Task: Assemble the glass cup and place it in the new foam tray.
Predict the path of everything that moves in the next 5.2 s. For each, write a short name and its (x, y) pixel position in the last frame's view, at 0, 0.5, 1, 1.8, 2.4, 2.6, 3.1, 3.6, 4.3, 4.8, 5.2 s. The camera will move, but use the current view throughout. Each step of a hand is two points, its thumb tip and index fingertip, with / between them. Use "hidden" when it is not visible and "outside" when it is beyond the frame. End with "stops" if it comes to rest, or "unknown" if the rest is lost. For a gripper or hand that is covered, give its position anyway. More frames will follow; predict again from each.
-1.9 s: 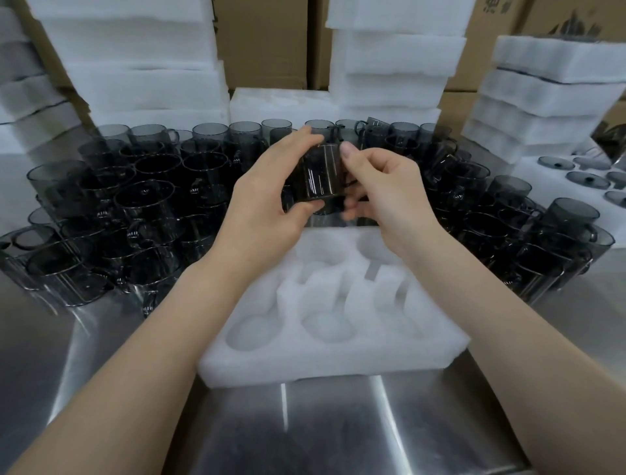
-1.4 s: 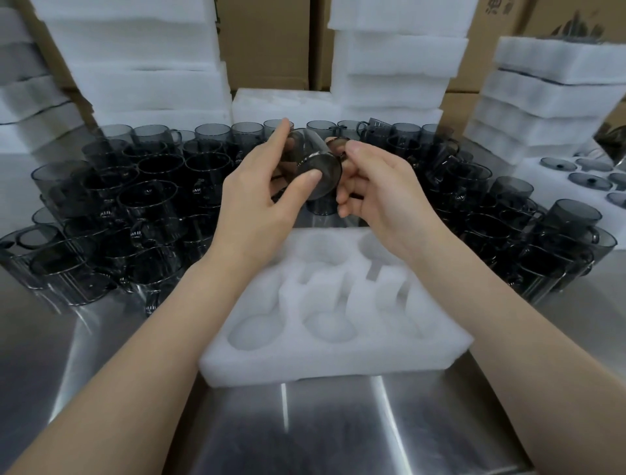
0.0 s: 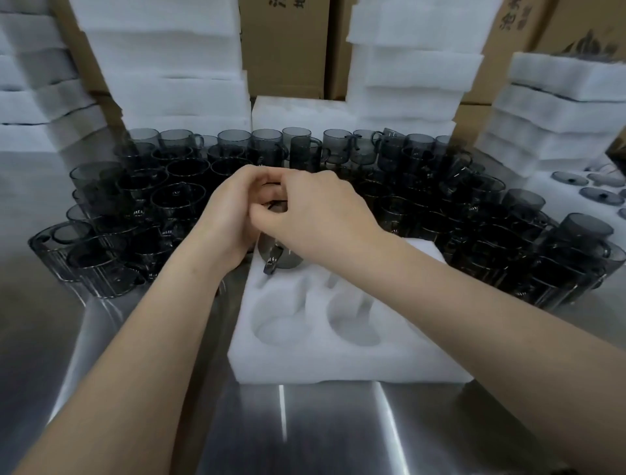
smoked glass cup with handle: (281, 245) (282, 250) (284, 258) (280, 264) hidden hidden hidden hidden (296, 258) stops
smoked glass cup with handle: (393, 214) (393, 214) (393, 214) (393, 214) (394, 214) (396, 204) (326, 198) (334, 203) (330, 191) (336, 197) (329, 191)
left hand: (269, 177)/(299, 176) (280, 184)/(292, 206) (290, 199)/(301, 205) (279, 179)/(300, 180) (334, 255)/(343, 240) (327, 251)/(342, 238) (353, 222)/(333, 174) (352, 232)/(343, 165) (344, 221)/(337, 170) (354, 229)/(347, 169) (352, 220)/(343, 166)
right hand: (251, 203)/(264, 207) (254, 214)/(268, 221) (265, 205)/(285, 216) (255, 228)/(266, 222) (383, 217)/(391, 211) (383, 204)/(388, 203) (318, 201)/(330, 182) (324, 201)/(345, 186) (329, 205)/(335, 175) (351, 163)/(351, 179) (323, 206)/(339, 173)

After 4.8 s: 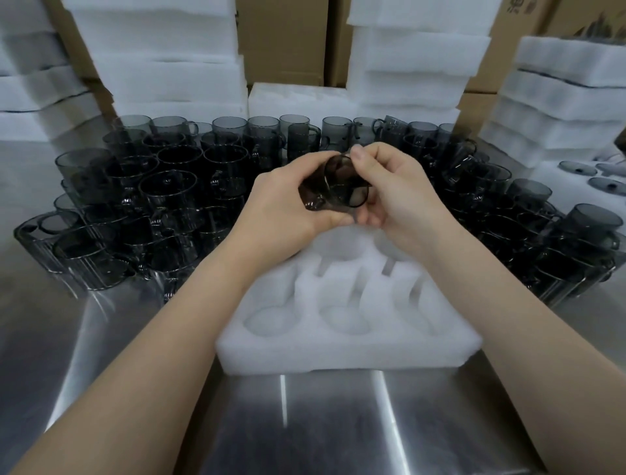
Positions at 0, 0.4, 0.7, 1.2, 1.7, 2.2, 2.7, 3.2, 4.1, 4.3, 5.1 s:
smoked glass cup with handle: (333, 183) (325, 176) (336, 186) (328, 163) (340, 187) (332, 184) (319, 160) (315, 159) (324, 163) stops
left hand: (353, 219)/(346, 155) (350, 209)/(341, 152) (361, 218)/(350, 157) (339, 193)/(316, 146) (355, 222)/(352, 153) (352, 216)/(348, 162) (337, 185)/(319, 141) (330, 151)/(315, 169) (344, 183)/(314, 151) (353, 186)/(321, 141) (344, 170)/(317, 134)
right hand: (350, 149)/(350, 166) (320, 194)/(337, 159) (346, 139)/(352, 165) (349, 155)/(332, 133) (354, 143)/(359, 167) (336, 175)/(343, 162) (352, 143)/(347, 175) (354, 149)/(343, 170) (356, 140)/(359, 165) (354, 146)/(358, 156) (356, 145)/(354, 165)

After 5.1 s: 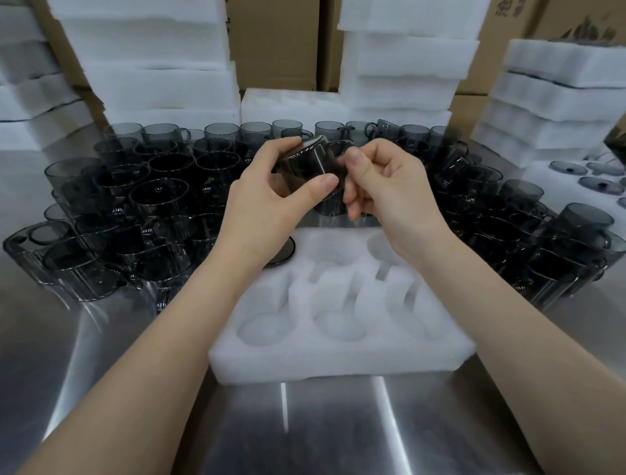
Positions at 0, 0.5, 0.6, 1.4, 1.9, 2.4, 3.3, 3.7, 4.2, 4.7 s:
smoked glass cup with handle: (312, 169) (335, 173) (334, 175) (342, 174) (344, 182) (336, 186) (342, 176) (320, 177) (323, 179) (330, 179)
left hand: (335, 176)/(308, 140) (341, 183)/(335, 145) (335, 188)/(324, 138) (332, 216)/(331, 144) (347, 222)/(342, 152) (362, 224)/(336, 138) (351, 221)/(334, 141) (344, 192)/(302, 129) (318, 178)/(321, 135) (335, 193)/(328, 148)
right hand: (347, 150)/(346, 170) (345, 141)/(312, 141) (343, 150)/(320, 142) (356, 138)/(319, 153) (358, 146)/(331, 164) (350, 158)/(319, 157) (357, 151)/(352, 149) (341, 159)/(362, 173) (353, 161)/(325, 155) (330, 172)/(332, 162)

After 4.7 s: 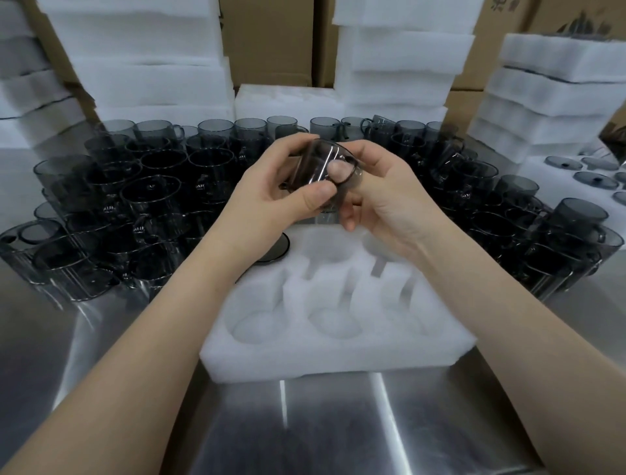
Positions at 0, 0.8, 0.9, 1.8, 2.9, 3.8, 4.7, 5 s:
smoked glass cup with handle: (324, 175) (314, 174) (314, 175) (324, 167) (324, 239) (325, 247) stops
smoked glass cup with handle: hidden hidden hidden hidden hidden hidden (369, 164) (316, 181)
left hand: (329, 189)/(321, 144) (329, 196)/(300, 163) (328, 201)/(296, 166) (323, 175)/(297, 184) (276, 149)/(296, 180) (303, 183)/(310, 201) (332, 213)/(324, 179) (347, 218)/(311, 142)
right hand: (324, 167)/(325, 158) (317, 192)/(311, 154) (317, 183)/(310, 153) (317, 191)/(322, 134) (325, 259)/(274, 225) (348, 184)/(327, 183) (371, 162)/(368, 159) (303, 189)/(295, 172)

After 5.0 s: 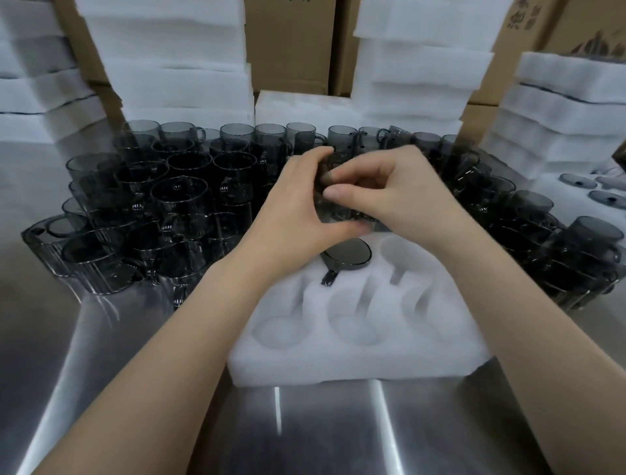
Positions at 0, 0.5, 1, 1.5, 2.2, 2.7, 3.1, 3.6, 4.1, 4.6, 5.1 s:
smoked glass cup with handle: (339, 189) (335, 188) (345, 197) (334, 191) (322, 175) (323, 189) (330, 185) (330, 189) (328, 176) (350, 193) (346, 183)
left hand: (369, 226)/(336, 151) (357, 220)/(338, 150) (369, 236)/(353, 178) (363, 225)/(345, 176) (359, 203)/(325, 136) (325, 154)/(327, 169) (360, 199)/(336, 166) (354, 179)/(323, 163) (343, 196)/(315, 146) (359, 232)/(345, 177) (348, 218)/(336, 174)
right hand: (327, 196)/(321, 179) (329, 203)/(343, 171) (357, 160)/(370, 185) (332, 207)/(348, 181) (351, 163)/(357, 203) (351, 176)/(336, 181) (355, 159)/(375, 207) (358, 164)/(360, 169) (349, 175)/(339, 138) (366, 153)/(350, 161) (357, 185)/(347, 152)

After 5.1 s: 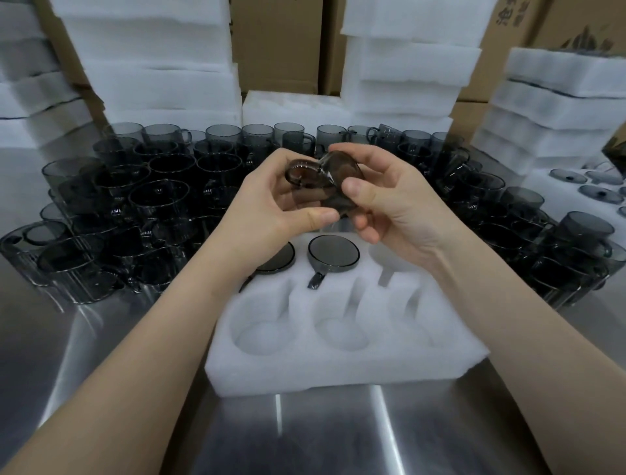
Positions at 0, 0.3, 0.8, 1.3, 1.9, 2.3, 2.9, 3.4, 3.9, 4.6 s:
smoked glass cup with handle: (331, 183) (340, 195) (328, 178) (330, 202) (337, 195) (342, 187) (341, 202) (339, 197) (338, 201) (346, 172)
left hand: (334, 219)/(320, 174) (342, 236)/(328, 185) (329, 214)/(314, 176) (348, 239)/(331, 139) (349, 226)/(346, 148) (356, 231)/(348, 138) (353, 227)/(348, 150) (364, 232)/(338, 133) (351, 224)/(342, 140) (333, 189)/(327, 138)
right hand: (341, 185)/(331, 151) (344, 152)/(344, 170) (342, 182)/(328, 148) (323, 188)/(343, 179) (351, 150)/(317, 163) (354, 143)/(314, 151) (352, 156)/(327, 175) (336, 174)/(313, 164) (343, 164)/(323, 167) (359, 154)/(341, 150)

